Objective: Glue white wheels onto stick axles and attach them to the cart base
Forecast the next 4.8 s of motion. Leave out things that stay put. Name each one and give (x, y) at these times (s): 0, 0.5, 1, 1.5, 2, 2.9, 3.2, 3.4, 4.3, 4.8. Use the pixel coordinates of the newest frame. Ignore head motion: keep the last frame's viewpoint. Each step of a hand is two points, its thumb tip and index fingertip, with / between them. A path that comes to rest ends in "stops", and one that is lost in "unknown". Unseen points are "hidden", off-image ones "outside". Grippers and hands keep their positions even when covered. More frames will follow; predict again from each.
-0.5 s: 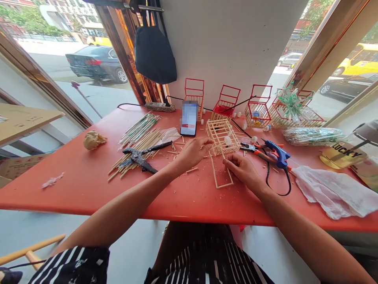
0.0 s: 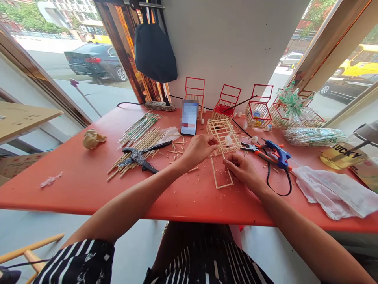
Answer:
rectangular stick frame with axle and white wheels: (221, 166) (221, 168) (220, 168) (220, 169) (222, 170) (198, 146) (195, 141) (188, 134) (199, 148) (217, 177)
left hand: (216, 147)/(218, 146) (216, 150)/(219, 150) (218, 150)/(219, 152) (221, 149)/(219, 154) (224, 151)/(217, 156) (187, 122)/(187, 127) (183, 117)/(183, 121) (173, 112)/(173, 115) (191, 126)/(189, 130) (217, 158)/(212, 163)
right hand: (222, 160)/(228, 168) (221, 160)/(226, 167) (221, 160)/(227, 167) (222, 161)/(226, 167) (237, 157)/(239, 165) (245, 155)/(242, 141) (251, 172)/(251, 187) (305, 154)/(301, 172) (242, 144)/(241, 148) (232, 162)/(232, 165)

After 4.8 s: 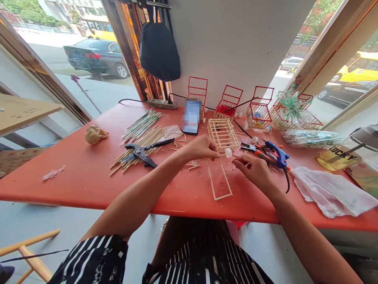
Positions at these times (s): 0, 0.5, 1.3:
rectangular stick frame with axle and white wheels: (218, 174) (222, 181) (222, 182)
left hand: (219, 157)/(214, 161) (223, 163)/(219, 167) (209, 172)/(211, 158)
right hand: (233, 160)/(232, 163) (228, 163)/(226, 158) (229, 163)/(224, 158)

